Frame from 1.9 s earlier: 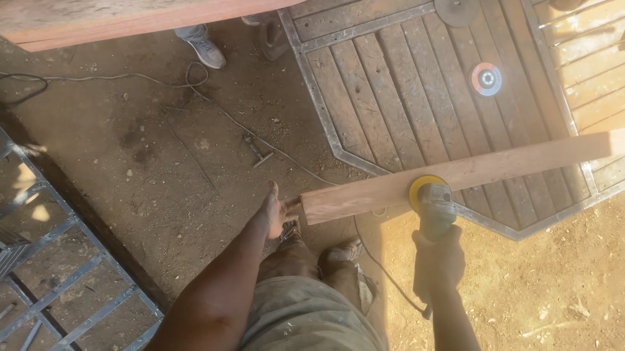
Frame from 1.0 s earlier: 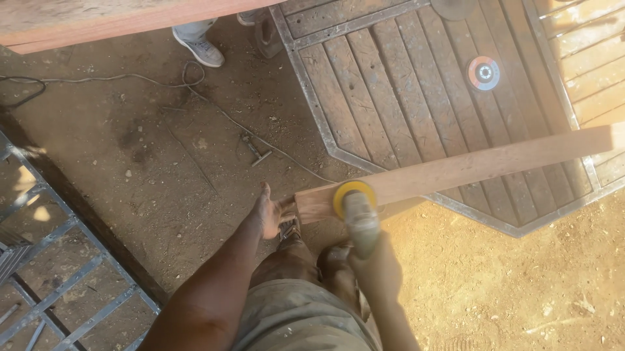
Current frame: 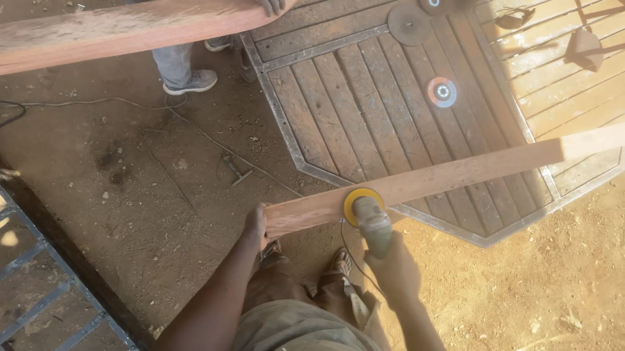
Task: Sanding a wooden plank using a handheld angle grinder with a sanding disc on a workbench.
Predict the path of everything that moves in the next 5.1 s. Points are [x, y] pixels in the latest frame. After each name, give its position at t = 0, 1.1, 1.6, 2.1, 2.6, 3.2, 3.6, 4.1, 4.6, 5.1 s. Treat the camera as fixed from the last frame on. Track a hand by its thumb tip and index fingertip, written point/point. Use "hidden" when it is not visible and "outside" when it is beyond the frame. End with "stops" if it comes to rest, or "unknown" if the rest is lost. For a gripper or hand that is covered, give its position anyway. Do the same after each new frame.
long wooden plank: [459, 174] [496, 193] [503, 198] [510, 193] [502, 191] [496, 189] [497, 200] [492, 213] [489, 216] [494, 210]
green angle grinder with yellow sanding disc: [374, 225] [500, 231] [515, 241] [512, 285] [443, 296] [493, 260] [439, 288] [402, 300] [462, 281] [421, 308]
left hand: [266, 209]/[275, 208] [301, 259]/[306, 262] [314, 253]/[313, 252] [318, 273]/[323, 277] [318, 274]/[323, 285] [303, 276]/[325, 273] [294, 290]/[323, 275] [282, 296]/[327, 282] stops
right hand: [370, 254]/[388, 246] [492, 260]/[504, 251] [506, 268]/[521, 260] [500, 311]/[509, 307] [457, 326]/[463, 312] [490, 290]/[501, 279] [449, 318]/[458, 303] [411, 330]/[421, 316] [452, 309]/[470, 298] [426, 341]/[438, 326]

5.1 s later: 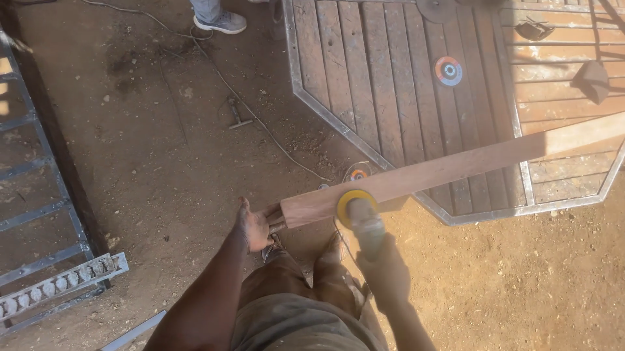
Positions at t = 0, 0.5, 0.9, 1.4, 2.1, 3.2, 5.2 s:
long wooden plank: [462, 165] [462, 166] [472, 163] [477, 161] [475, 162] [475, 161] [461, 163]
green angle grinder with yellow sanding disc: [367, 227] [341, 220] [437, 185] [491, 178] [513, 185] [432, 207] [325, 204]
left hand: [239, 198]/[285, 205] [243, 196]/[285, 205] [273, 195]/[280, 206] [272, 195]/[275, 207] [267, 198]/[276, 205] [266, 196]/[272, 205] [267, 231]/[284, 211]
right hand: [362, 255]/[378, 249] [349, 247]/[361, 234] [437, 209]/[449, 203] [477, 199]/[496, 193] [497, 204]/[516, 201] [438, 234]/[447, 223] [326, 235]/[341, 221]

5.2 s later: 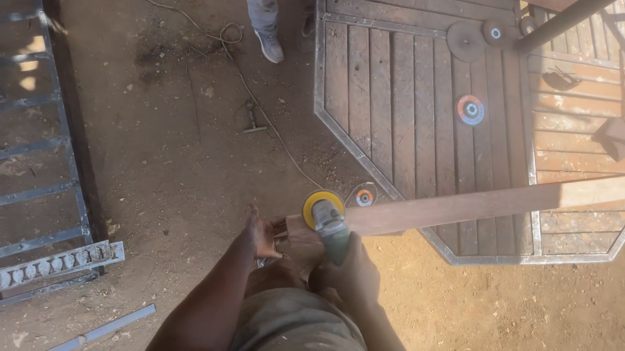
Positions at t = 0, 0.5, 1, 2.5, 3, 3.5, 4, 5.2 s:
long wooden plank: [474, 206] [469, 204] [478, 207] [462, 209] [497, 210] [505, 202] [506, 199] [516, 201]
green angle grinder with yellow sanding disc: [332, 229] [327, 231] [383, 243] [389, 241] [386, 240] [574, 221] [506, 222] [562, 216]
left hand: [269, 244]/[288, 226] [244, 204]/[289, 221] [247, 203]/[285, 222] [274, 212]/[289, 221] [306, 214]/[297, 215] [377, 234]/[359, 207] [390, 227]/[386, 198] [398, 221]/[399, 202]
right hand: [328, 262]/[346, 249] [317, 263]/[336, 253] [371, 268]/[388, 267] [376, 267]/[397, 266] [390, 267]/[404, 252] [557, 239]/[570, 237] [512, 247]/[520, 235] [552, 240]/[565, 232]

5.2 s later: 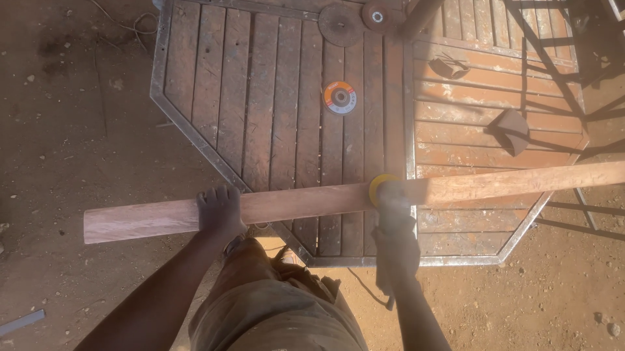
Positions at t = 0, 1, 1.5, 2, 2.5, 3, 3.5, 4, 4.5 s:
green angle grinder with yellow sanding disc: [394, 213] [319, 233] [393, 228] [393, 235] [269, 244] [344, 228] [374, 221] [273, 225] [449, 207]
left hand: [238, 218]/[232, 197] [243, 228]/[228, 190] [241, 225]/[231, 196] [157, 224]/[116, 199] [137, 212]/[94, 204] [140, 213]/[100, 205] [239, 245]/[233, 227] [288, 246]/[299, 255] [451, 228]/[430, 237]
right hand: [380, 240]/[397, 230] [322, 262]/[339, 237] [380, 255]/[397, 252] [377, 257]/[400, 250] [273, 277]/[292, 250] [325, 248]/[348, 243] [353, 245]/[381, 236] [288, 256]/[295, 244] [438, 252]/[454, 242]

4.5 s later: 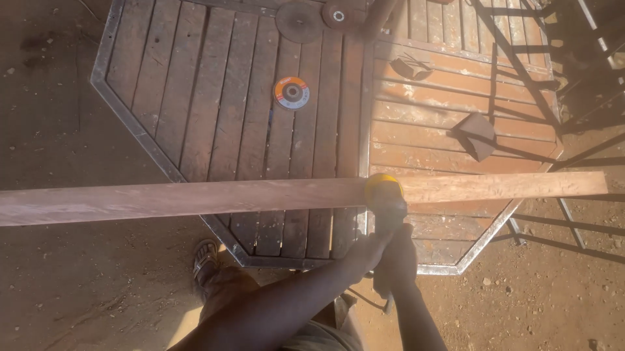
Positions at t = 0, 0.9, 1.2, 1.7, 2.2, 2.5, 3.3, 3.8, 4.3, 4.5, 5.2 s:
long wooden plank: [327, 193] [327, 193] [327, 193] [318, 198] [317, 198] [314, 199] [316, 197] [322, 198] [321, 197] [321, 197] [330, 200]
green angle grinder with yellow sanding disc: [389, 210] [395, 202] [442, 208] [383, 201] [370, 206] [369, 206] [384, 230] [287, 234] [394, 220] [307, 216] [458, 199]
left hand: [387, 231]/[373, 242] [398, 227]/[380, 236] [382, 241]/[371, 234] [261, 213]/[244, 198] [260, 214]/[244, 194] [257, 213]/[248, 197] [254, 218]/[237, 194] [212, 193]/[196, 191] [214, 199]/[195, 193] [213, 199]/[193, 189] [293, 211]/[258, 188]
right hand: [374, 257]/[392, 247] [408, 231]/[406, 225] [418, 230]/[439, 228] [376, 235]/[387, 218] [366, 233]/[380, 225] [368, 215]/[361, 219] [373, 261]/[386, 252] [291, 269]/[306, 246] [368, 254]/[391, 248] [304, 255]/[315, 238] [446, 225]/[467, 219]

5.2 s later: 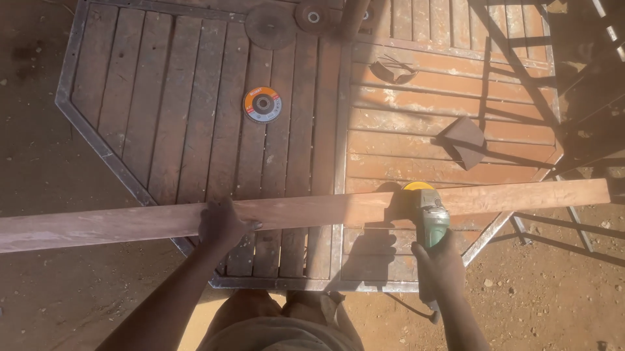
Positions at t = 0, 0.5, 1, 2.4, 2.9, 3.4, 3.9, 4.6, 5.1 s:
long wooden plank: [308, 211] [330, 207] [330, 209] [318, 210] [315, 210] [314, 212] [317, 210] stops
green angle grinder with yellow sanding disc: [431, 218] [469, 218] [472, 229] [376, 244] [353, 247] [443, 248] [394, 235] [364, 225] [513, 224]
left hand: [262, 226]/[226, 203] [306, 211]/[307, 201] [307, 220]/[301, 206] [267, 228]/[238, 206] [267, 229]/[238, 208] [258, 229]/[228, 211] [265, 229]/[228, 211] [257, 227]/[231, 212] [266, 229]/[230, 211]
right hand: [416, 247]/[440, 240] [452, 243]/[475, 239] [454, 254]/[473, 253] [375, 275]/[386, 269] [358, 280]/[367, 268] [420, 272]/[443, 267] [390, 267]/[406, 251] [376, 261]/[388, 234] [482, 242]/[511, 244]

